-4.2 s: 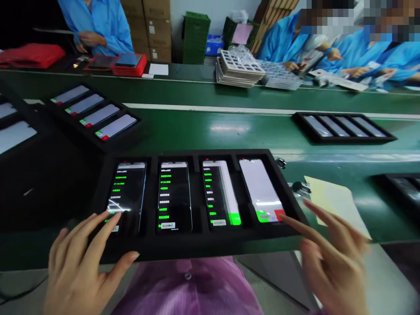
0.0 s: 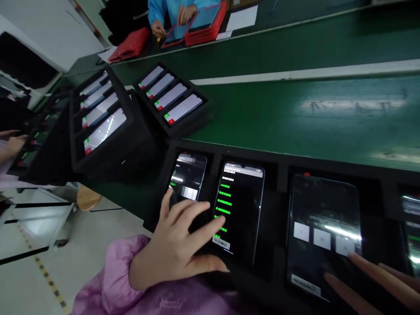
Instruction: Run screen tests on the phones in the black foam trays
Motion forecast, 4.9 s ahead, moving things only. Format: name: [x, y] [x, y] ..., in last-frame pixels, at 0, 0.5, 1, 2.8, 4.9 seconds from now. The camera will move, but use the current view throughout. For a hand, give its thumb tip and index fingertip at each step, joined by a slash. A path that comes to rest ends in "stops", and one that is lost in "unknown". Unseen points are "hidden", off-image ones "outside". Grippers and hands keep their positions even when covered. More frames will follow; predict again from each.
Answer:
left hand: [224, 261]/[216, 216] [236, 270]/[225, 225] [238, 273]/[231, 230] [226, 230]/[216, 188] [217, 197]/[221, 180]

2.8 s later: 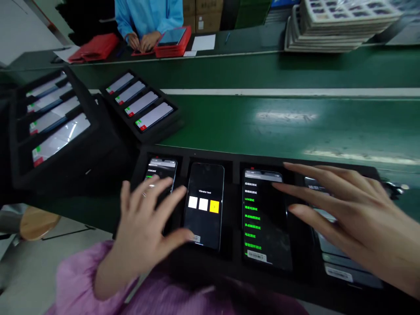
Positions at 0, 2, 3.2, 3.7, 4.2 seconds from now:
black foam tray with four phones: [236, 217] [236, 217] [236, 217] [234, 214] [282, 119]
left hand: [195, 220]/[186, 185] [188, 193]/[191, 178] [153, 186]/[153, 170] [124, 184]/[143, 171] unknown

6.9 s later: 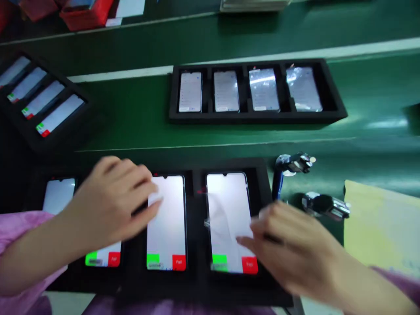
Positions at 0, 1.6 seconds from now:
clear screen film with label: [226, 226] [210, 211]
left hand: [156, 199]/[155, 198] [96, 194]/[106, 190]

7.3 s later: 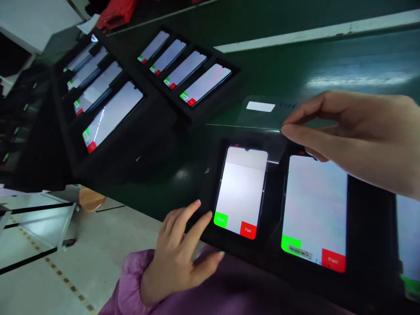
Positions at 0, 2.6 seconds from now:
clear screen film with label: [264, 125] [257, 187]
left hand: [217, 247]/[210, 214] [279, 235]/[285, 202]

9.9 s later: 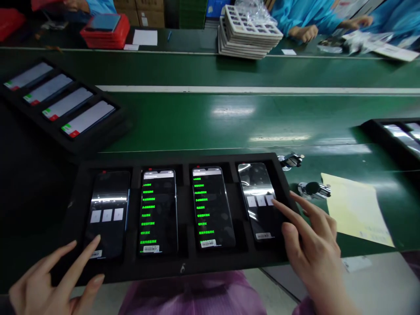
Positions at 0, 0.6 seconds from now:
right hand: [284, 222]/[274, 202] [222, 228]/[216, 211]

